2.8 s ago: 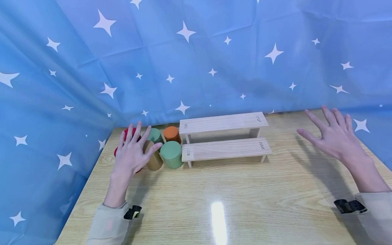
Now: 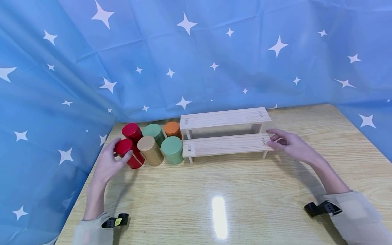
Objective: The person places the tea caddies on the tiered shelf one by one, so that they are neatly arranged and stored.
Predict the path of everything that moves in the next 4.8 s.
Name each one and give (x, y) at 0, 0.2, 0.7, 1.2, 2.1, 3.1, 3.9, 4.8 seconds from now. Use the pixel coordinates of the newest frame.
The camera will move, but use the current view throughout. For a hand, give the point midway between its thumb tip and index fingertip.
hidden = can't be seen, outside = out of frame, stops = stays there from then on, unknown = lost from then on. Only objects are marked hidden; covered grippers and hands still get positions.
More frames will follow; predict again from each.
red tea caddy: (130, 154) (130, 154) (124, 147) (117, 137) (141, 128) (191, 127) (225, 131) (248, 132)
left hand: (131, 146) (131, 146) (125, 142) (117, 132) (143, 122) (196, 120) (232, 124) (257, 125)

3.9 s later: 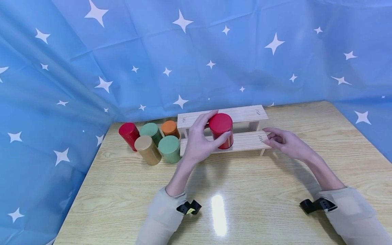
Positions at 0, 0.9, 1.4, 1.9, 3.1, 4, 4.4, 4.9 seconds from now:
red tea caddy: (222, 130) (246, 131) (250, 129) stops
left hand: (229, 122) (254, 123) (259, 120) (260, 118) (243, 118) (218, 121) (202, 124) (184, 128)

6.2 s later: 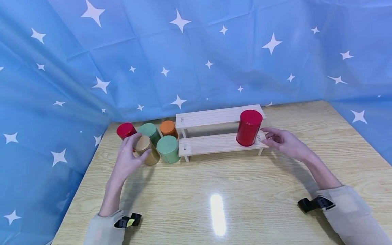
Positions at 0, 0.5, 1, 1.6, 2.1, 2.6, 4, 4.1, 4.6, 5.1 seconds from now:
gold tea caddy: (146, 150) (144, 150) (138, 142) (147, 139) (167, 138) (187, 135) (220, 132) stops
left hand: (150, 142) (148, 142) (142, 135) (151, 132) (172, 130) (193, 127) (229, 123) stops

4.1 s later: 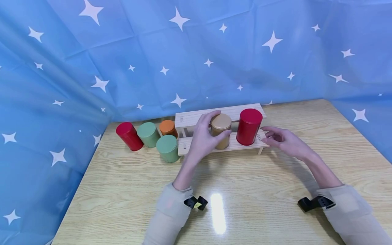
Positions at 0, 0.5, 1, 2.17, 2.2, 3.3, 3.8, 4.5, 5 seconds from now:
left hand: (230, 122) (232, 121) (230, 120) (222, 121) (221, 121) (193, 128) (180, 135) (173, 143) (172, 144)

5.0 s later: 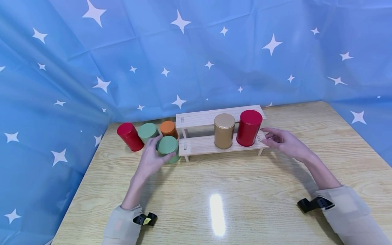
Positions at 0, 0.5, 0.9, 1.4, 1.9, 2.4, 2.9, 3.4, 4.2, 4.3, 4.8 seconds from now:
green tea caddy: (168, 150) (166, 146) (164, 142) (169, 141) (183, 140) (196, 139) (200, 138) stops
left hand: (173, 145) (170, 140) (166, 136) (172, 135) (187, 133) (201, 131) (205, 130) (205, 130) (195, 126) (192, 125) (169, 124)

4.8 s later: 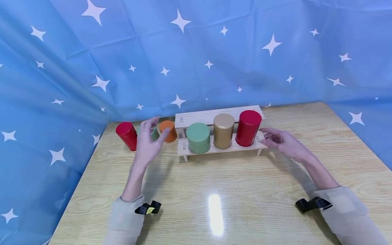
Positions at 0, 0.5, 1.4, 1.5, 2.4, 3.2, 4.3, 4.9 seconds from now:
red tea caddy: (127, 136) (127, 136) (128, 136) (129, 136) (123, 134) (130, 121) (182, 105) (208, 98)
left hand: (169, 124) (142, 122) (127, 128) (128, 128) (125, 126) (131, 113) (188, 98) (214, 89)

